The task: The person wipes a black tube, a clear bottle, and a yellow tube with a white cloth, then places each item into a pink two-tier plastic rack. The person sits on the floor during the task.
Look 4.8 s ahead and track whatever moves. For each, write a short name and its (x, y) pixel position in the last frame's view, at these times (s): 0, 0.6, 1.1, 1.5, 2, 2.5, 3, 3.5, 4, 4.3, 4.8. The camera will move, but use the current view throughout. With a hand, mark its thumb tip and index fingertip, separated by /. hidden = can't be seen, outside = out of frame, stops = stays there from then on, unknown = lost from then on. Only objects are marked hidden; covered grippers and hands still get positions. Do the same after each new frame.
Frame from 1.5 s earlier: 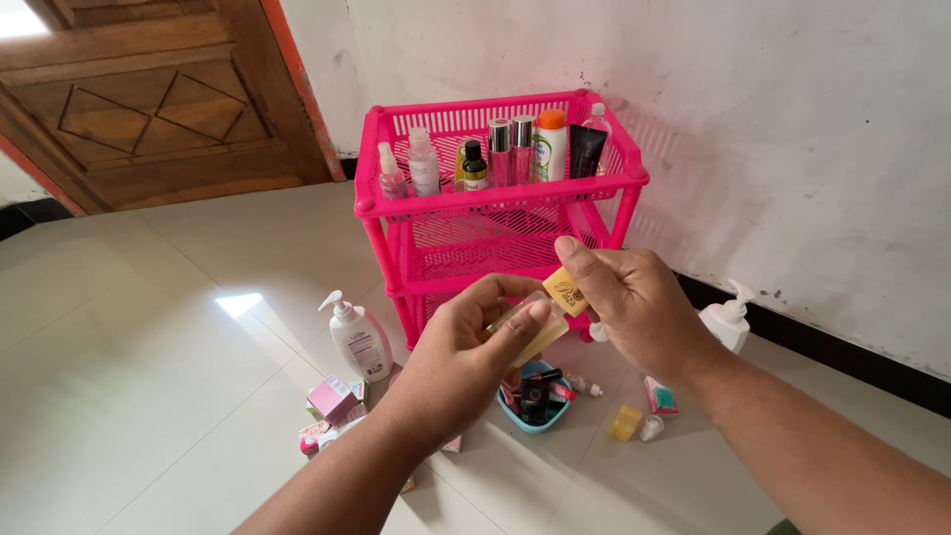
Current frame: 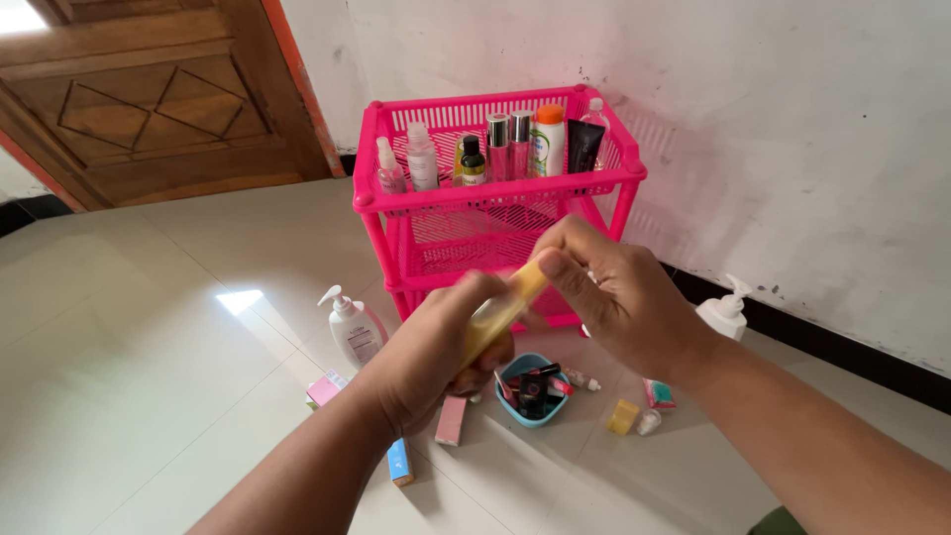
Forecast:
yellow rectangular bottle: (487, 324) (481, 316) (489, 307) (501, 311) (501, 311) (496, 316) (501, 305) (496, 305) stops
yellow bottle cap: (530, 278) (493, 258) (490, 258) (501, 252) (512, 251) (504, 256) (529, 260) (528, 264) (523, 267) (520, 260) (517, 273)
crumpled white cloth: hidden (560, 298) (495, 324) (525, 272) (512, 285) (521, 268) (557, 240) (558, 245) (547, 250) (518, 290) (543, 260)
left hand: (498, 277)/(521, 325) (464, 266)/(492, 295) (473, 278)/(498, 282) (500, 275)/(494, 270) (479, 261)/(501, 263) (464, 259)/(500, 285) (516, 322)/(507, 266) (497, 321)/(498, 268) (501, 314)/(498, 267) (495, 316)/(490, 266) (498, 315)/(498, 270)
right hand: (546, 263)/(544, 281) (567, 259)/(544, 264) (515, 346)/(482, 320) (538, 296)/(517, 264) (521, 299)/(501, 274) (545, 289)/(516, 258) (568, 256)/(547, 227) (560, 255)/(536, 227) (555, 259)/(532, 236) (549, 315)/(511, 280) (554, 278)/(527, 246)

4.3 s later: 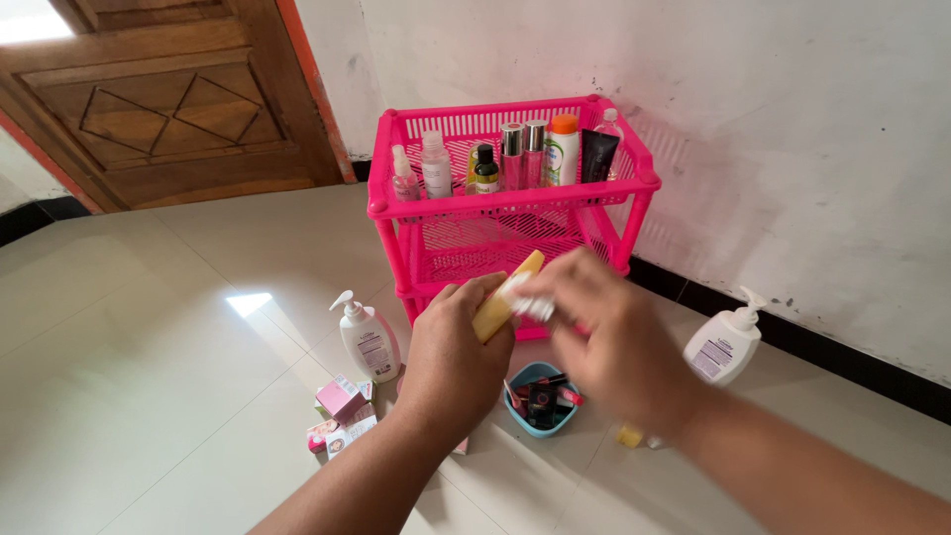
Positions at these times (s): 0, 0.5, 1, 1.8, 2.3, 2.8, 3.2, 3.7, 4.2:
yellow rectangular bottle: (495, 312) (500, 314) (497, 310) (482, 313) (488, 313) (478, 301) (480, 298) (474, 305) (479, 293)
yellow bottle cap: (529, 267) (526, 281) (531, 266) (500, 260) (509, 261) (498, 253) (490, 255) (490, 248) (491, 246)
crumpled white cloth: (528, 299) (552, 268) (592, 250) (567, 257) (551, 263) (486, 338) (476, 350) (565, 250) (470, 360)
left hand: (504, 324)/(499, 274) (507, 323)/(507, 278) (518, 323)/(506, 292) (459, 281)/(492, 298) (478, 266)/(498, 291) (455, 279)/(486, 285) (455, 274)/(485, 278) (477, 269)/(485, 280) (455, 269)/(487, 261)
right hand: (558, 323)/(520, 288) (563, 286)/(537, 255) (590, 255)/(579, 229) (562, 267)/(548, 240) (558, 274)/(535, 249) (513, 360)/(475, 328) (499, 376)/(466, 341) (557, 264)/(551, 231) (489, 381)/(465, 349)

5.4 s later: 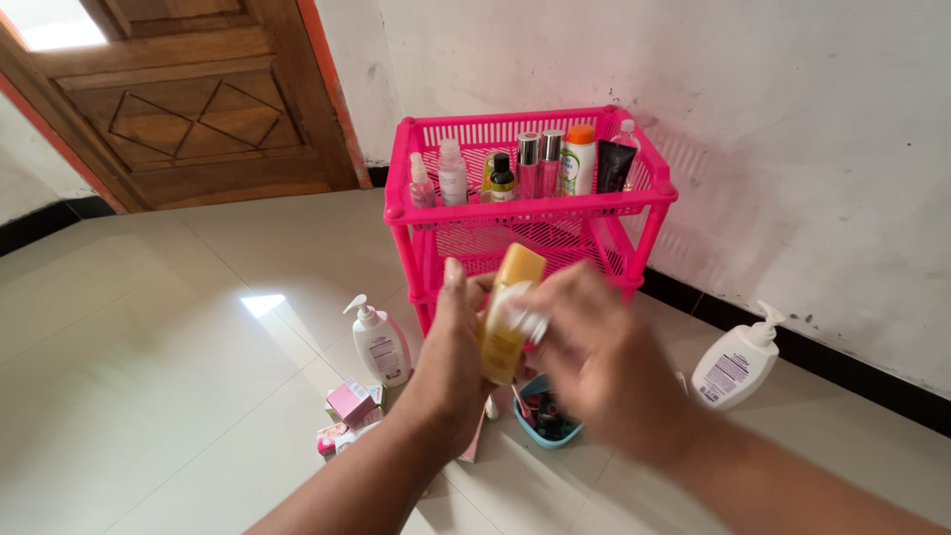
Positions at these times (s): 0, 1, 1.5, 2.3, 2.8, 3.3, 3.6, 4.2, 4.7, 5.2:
yellow rectangular bottle: (505, 330) (491, 334) (488, 330) (487, 334) (471, 331) (456, 325) (474, 336) (495, 350) (514, 341) (482, 340)
yellow bottle cap: (522, 267) (511, 272) (500, 277) (484, 275) (455, 275) (426, 270) (470, 275) (504, 300) (525, 313) (492, 280)
crumpled white cloth: (523, 314) (556, 294) (503, 369) (506, 397) (497, 398) (480, 366) (528, 324) (541, 294) (535, 289) (556, 299)
left hand: (452, 266)/(522, 285) (480, 287)/(504, 291) (470, 290)/(499, 286) (450, 261)/(514, 273) (421, 261)/(485, 264) (398, 267)/(444, 274) (448, 263)/(483, 268) (464, 263)/(522, 312) (497, 279)/(494, 363) (484, 267)/(488, 292)
right hand: (542, 342)/(513, 301) (550, 308)/(545, 278) (514, 393)/(492, 354) (517, 419)/(491, 387) (526, 420)/(484, 393) (515, 404)/(483, 375) (542, 347)/(515, 319) (537, 314)/(528, 285) (558, 311)/(528, 286) (550, 306)/(534, 288)

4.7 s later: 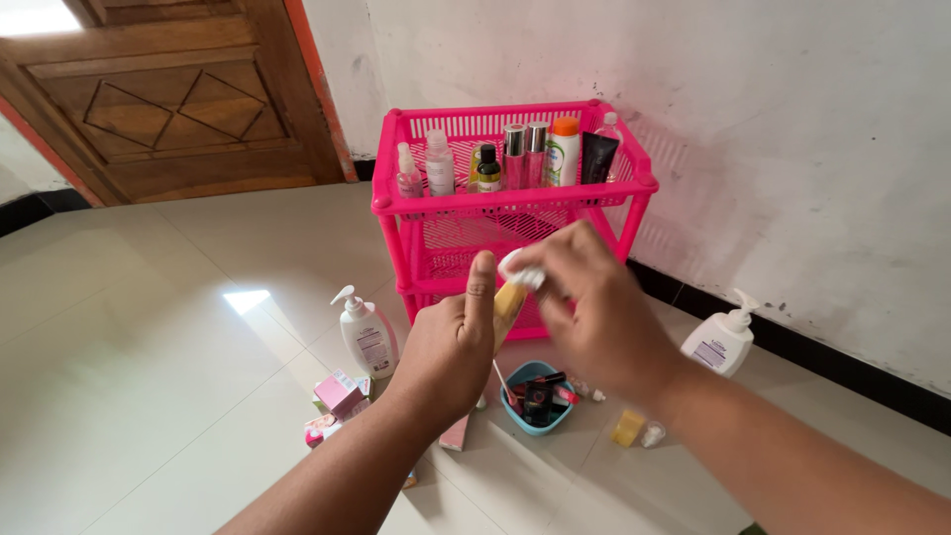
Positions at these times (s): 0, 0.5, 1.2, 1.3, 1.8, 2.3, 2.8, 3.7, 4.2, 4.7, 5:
yellow rectangular bottle: (501, 324) (471, 320) (463, 320) (450, 305) (463, 337) (534, 293) (586, 234) (590, 242) stops
yellow bottle cap: (511, 296) (480, 261) (453, 265) (439, 259) (482, 283) (557, 255) (600, 226) stops
crumpled white cloth: (522, 270) (542, 282) (488, 345) (479, 373) (556, 309) (585, 279) (621, 239) hidden hidden hidden hidden
yellow rectangular bottle: (627, 428) (627, 428) (627, 428) (627, 428) (627, 428) (627, 428) (627, 428) (627, 428) (627, 428) (626, 428) (628, 408)
left hand: (483, 261)/(481, 346) (470, 250)/(475, 275) (423, 256)/(462, 268) (409, 257)/(446, 268) (463, 264)/(462, 290) (425, 245)/(462, 265) (416, 232)/(442, 250) (386, 252)/(418, 270) (399, 256)/(426, 274) (403, 247)/(436, 267) (435, 268)/(442, 284)
right hand: (544, 293)/(514, 268) (536, 288)/(520, 270) (492, 360)/(470, 326) (481, 392)/(456, 359) (547, 291)/(539, 291) (562, 263)/(565, 271) (603, 238)/(611, 227) (595, 240)/(611, 243) (604, 261)/(613, 254) (639, 435)/(630, 418) (640, 400)/(637, 388)

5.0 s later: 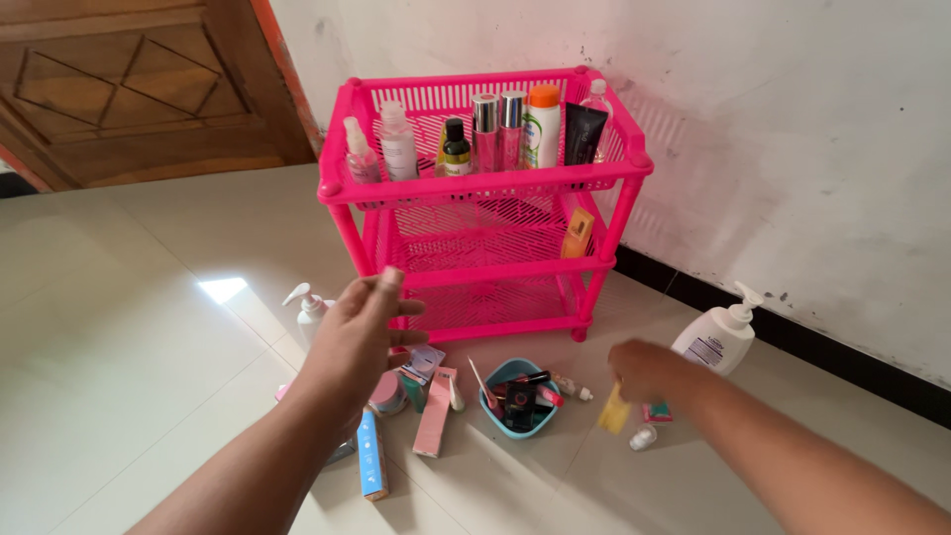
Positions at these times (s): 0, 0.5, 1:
crumpled white cloth: hidden (570, 289) (613, 357)
yellow rectangular bottle: (615, 410) (493, 365) (462, 361)
left hand: (392, 271)/(405, 286) (430, 308)/(419, 268) (392, 280)/(474, 305)
right hand: (628, 398)/(624, 384) (530, 326)/(534, 311) (567, 283)/(548, 293)

